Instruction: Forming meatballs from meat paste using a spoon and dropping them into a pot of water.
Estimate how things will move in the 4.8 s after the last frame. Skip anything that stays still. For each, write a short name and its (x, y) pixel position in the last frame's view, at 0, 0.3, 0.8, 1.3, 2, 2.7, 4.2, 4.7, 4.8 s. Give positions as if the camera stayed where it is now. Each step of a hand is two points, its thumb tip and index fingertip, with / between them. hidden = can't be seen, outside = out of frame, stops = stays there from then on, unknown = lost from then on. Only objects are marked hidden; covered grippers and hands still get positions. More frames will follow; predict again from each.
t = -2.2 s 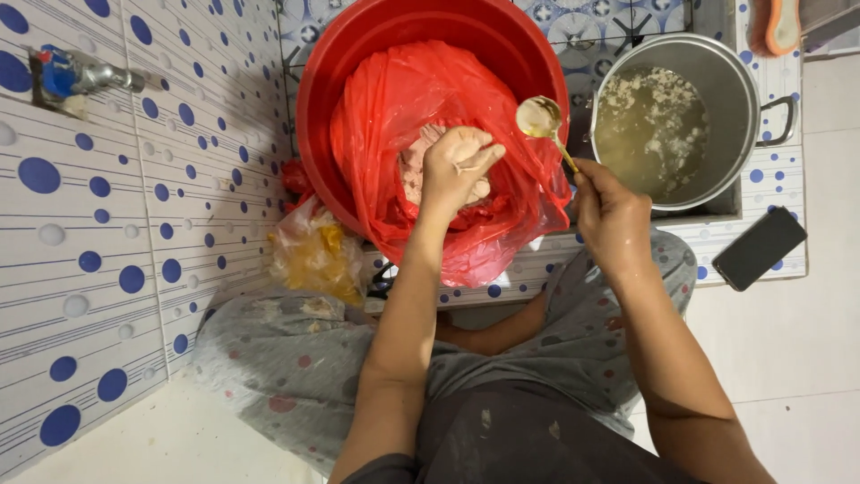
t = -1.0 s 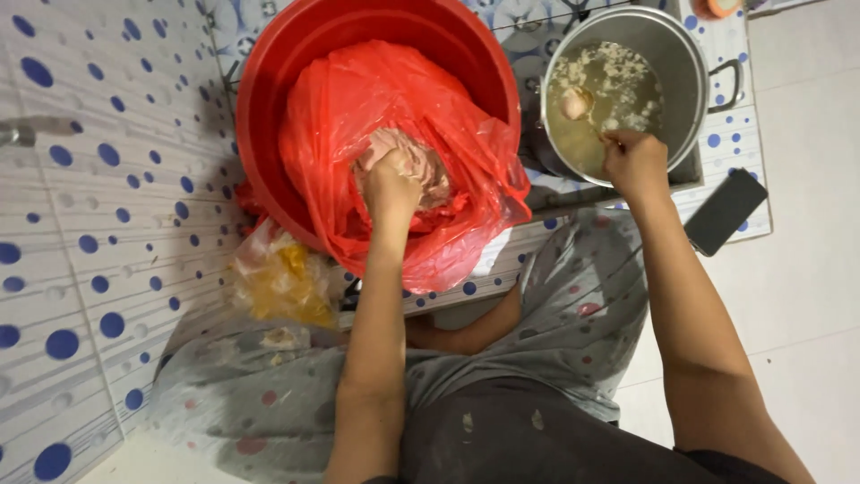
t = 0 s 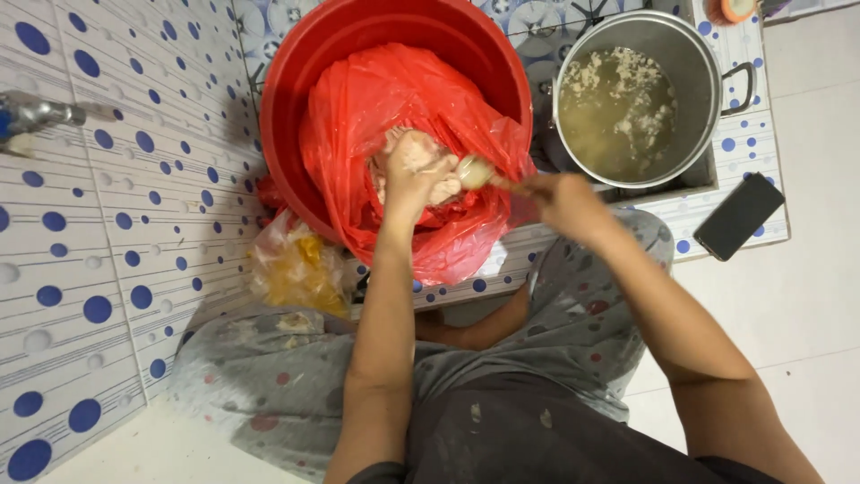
gold metal spoon: (489, 177) (485, 187) (505, 160) (528, 161) (534, 152) (531, 154) (546, 148) (489, 143) (469, 148)
pale pink meatball: hidden hidden hidden hidden (411, 164) (419, 165) (430, 174) stops
left hand: (461, 160)/(440, 148) (478, 161)/(473, 154) (399, 135)/(387, 150) (417, 136)/(420, 139) (446, 157)/(437, 156) (453, 165)/(441, 156) (458, 167)/(448, 178) (475, 168)/(455, 146) (474, 171)/(459, 154)
right hand: (542, 201)/(524, 189) (510, 195)/(498, 196) (542, 192)/(530, 181) (547, 195)/(541, 183) (552, 189)/(546, 177) (550, 189)/(543, 178) (563, 188)/(557, 176) (532, 180)/(515, 166) (524, 184)/(504, 167)

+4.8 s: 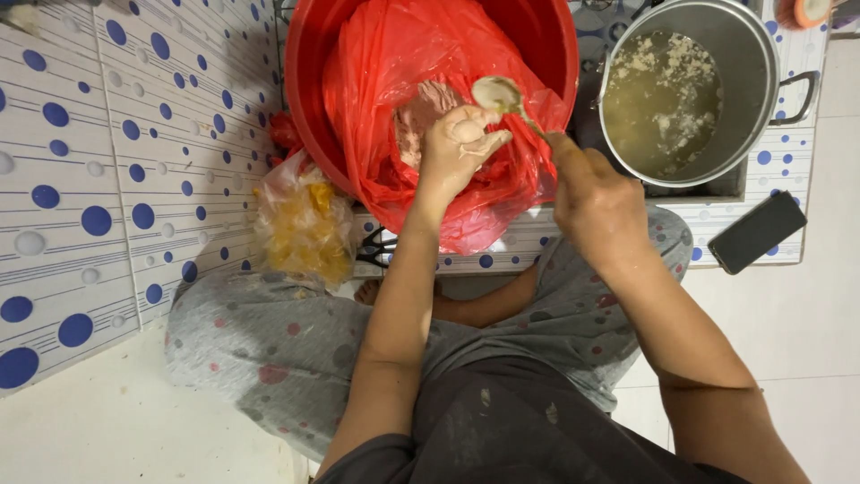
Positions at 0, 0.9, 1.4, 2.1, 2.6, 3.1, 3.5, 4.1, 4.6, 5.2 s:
gold metal spoon: (515, 109) (582, 115) (657, 107) (505, 170) (518, 136) (558, 133) (559, 134) (562, 130) (536, 108) (495, 156)
pale pink meatball: (468, 130) (566, 98) hidden hidden hidden hidden hidden hidden hidden hidden
pale pink meatball: hidden hidden hidden hidden hidden hidden (456, 133) (457, 131) (467, 129) (478, 145)
left hand: (509, 138)/(496, 117) (462, 143)/(466, 139) (463, 138)/(458, 139) (491, 128)/(503, 114) (427, 91)/(423, 98) (466, 106)/(474, 126) (494, 133)/(475, 138) (491, 131)/(475, 138) (507, 139)/(491, 122) (470, 154)/(466, 150)
right hand: (566, 158)/(549, 136) (614, 158)/(607, 171) (675, 135)/(667, 124) (538, 180)/(522, 177) (563, 165)/(547, 154) (596, 172)/(585, 161) (595, 170)/(586, 160) (599, 169)/(589, 159) (583, 161)/(566, 136) (539, 187)/(527, 177)

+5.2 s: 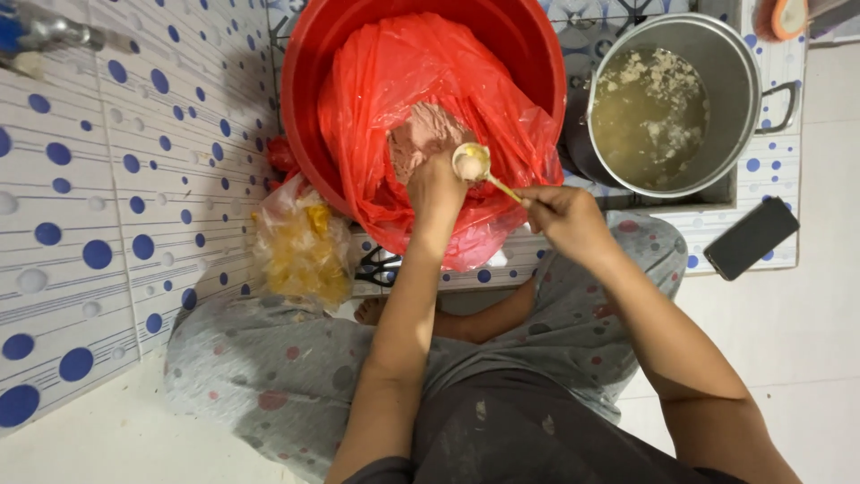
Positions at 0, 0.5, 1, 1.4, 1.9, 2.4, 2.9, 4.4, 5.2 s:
gold metal spoon: (486, 176) (645, 128) (643, 110) (662, 114) (657, 115) (664, 114) (640, 128) stops
pale pink meatball: (469, 167) (629, 122) hidden hidden hidden hidden hidden hidden hidden
left hand: (463, 173)/(459, 169) (446, 163)/(449, 161) (444, 152)/(437, 142) (442, 186)/(422, 169) (449, 188)/(439, 158) (446, 117)/(445, 90) (459, 115)/(450, 111) (484, 137)/(473, 125) (485, 132)/(477, 140)
right hand: (530, 206)/(518, 196) (663, 153)/(655, 143) (662, 147)/(656, 140) (664, 159)/(660, 147) (663, 156)/(659, 147) (664, 162)/(663, 152) (642, 172)/(641, 160) stops

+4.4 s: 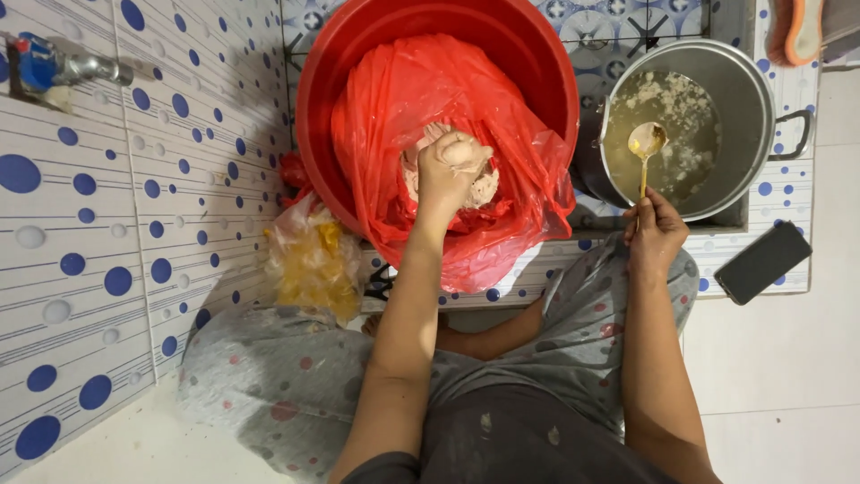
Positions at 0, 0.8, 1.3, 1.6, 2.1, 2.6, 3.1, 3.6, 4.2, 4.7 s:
gold metal spoon: (645, 157) (645, 156) (588, 131) (514, 136) (507, 171) (638, 127) (679, 105) (520, 200) (577, 169) (578, 168)
pale pink meatball: (458, 152) (464, 159) (471, 151) (474, 152) (486, 161) (621, 109) hidden hidden hidden hidden
pale pink meatball: hidden hidden hidden hidden hidden hidden hidden hidden (436, 147) (463, 165)
left hand: (489, 159)/(479, 148) (490, 154)/(482, 162) (510, 155)/(495, 128) (511, 162)/(494, 153) (486, 172)/(489, 157) (487, 152)/(479, 157) (496, 152)/(473, 160) (501, 162)/(503, 131) (471, 145)/(459, 145) (496, 167)/(482, 171)
right hand: (650, 199)/(648, 188) (651, 199)/(649, 186) (615, 184)/(609, 167) (570, 189)/(549, 166) (549, 206)/(533, 195) (666, 172)/(658, 176) (688, 154)/(682, 143) (545, 219)/(532, 211) (598, 212)/(590, 199) (591, 209)/(587, 196)

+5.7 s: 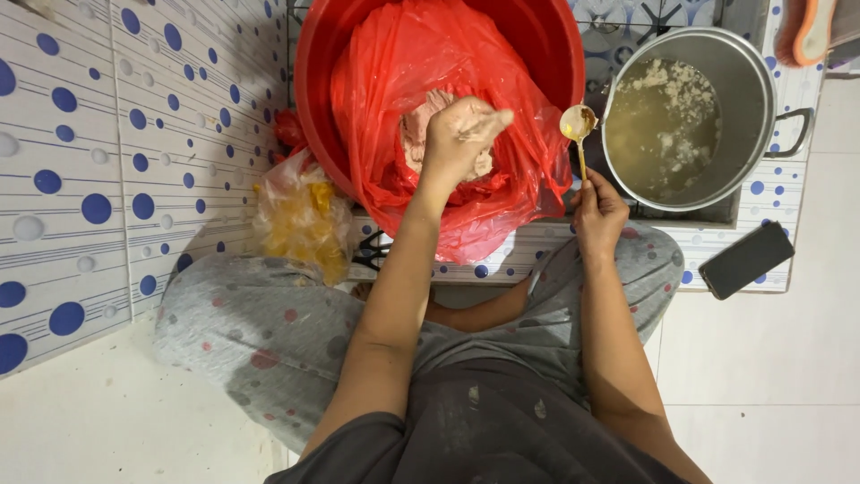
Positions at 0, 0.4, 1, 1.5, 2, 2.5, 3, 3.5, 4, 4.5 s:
gold metal spoon: (580, 140) (580, 141) (518, 106) (520, 147) (660, 135) (672, 132) (702, 127) (678, 137) stops
pale pink meatball: (466, 120) (473, 122) (474, 117) (501, 132) (643, 128) hidden hidden hidden hidden hidden
pale pink meatball: hidden hidden hidden hidden hidden hidden hidden (448, 109) (470, 111) (475, 112)
left hand: (506, 121)/(498, 123) (513, 129)/(495, 131) (511, 127)/(494, 128) (497, 132)/(494, 129) (484, 131)/(474, 126) (449, 153)/(445, 151) (446, 99)/(448, 96) (475, 114)/(460, 105) (506, 115)/(495, 114) (505, 104)/(503, 120)
right hand: (589, 183)/(586, 170) (591, 184)/(588, 170) (563, 161)/(546, 139) (566, 182)/(553, 173) (678, 157)/(672, 148) (690, 161)/(683, 151) (698, 173)/(686, 169) (667, 181)/(656, 174) stops

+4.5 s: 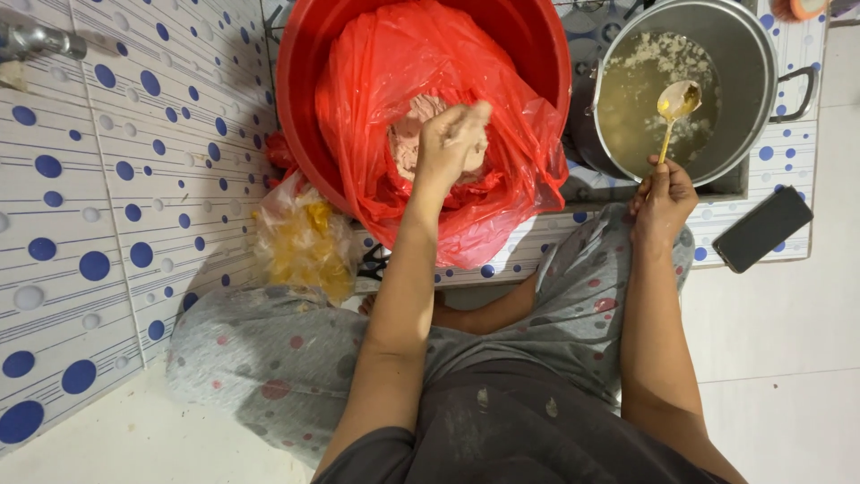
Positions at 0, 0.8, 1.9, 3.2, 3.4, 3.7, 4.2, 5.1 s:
gold metal spoon: (672, 118) (673, 118) (498, 119) (831, 103) (857, 180) (833, 207) (809, 202) (609, 125)
left hand: (486, 113)/(486, 129) (505, 127)/(488, 119) (506, 126)/(491, 135) (451, 167)/(446, 167) (462, 155)/(464, 157) (444, 111)/(449, 127) (458, 129)/(449, 112) (457, 124)/(439, 121)
right hand: (668, 166)/(655, 160) (669, 165)/(656, 158) (550, 163)/(534, 149) (797, 158)/(779, 165) (812, 215)/(800, 214) (795, 240)/(787, 235) (784, 241)/(778, 235) (608, 172)/(593, 177)

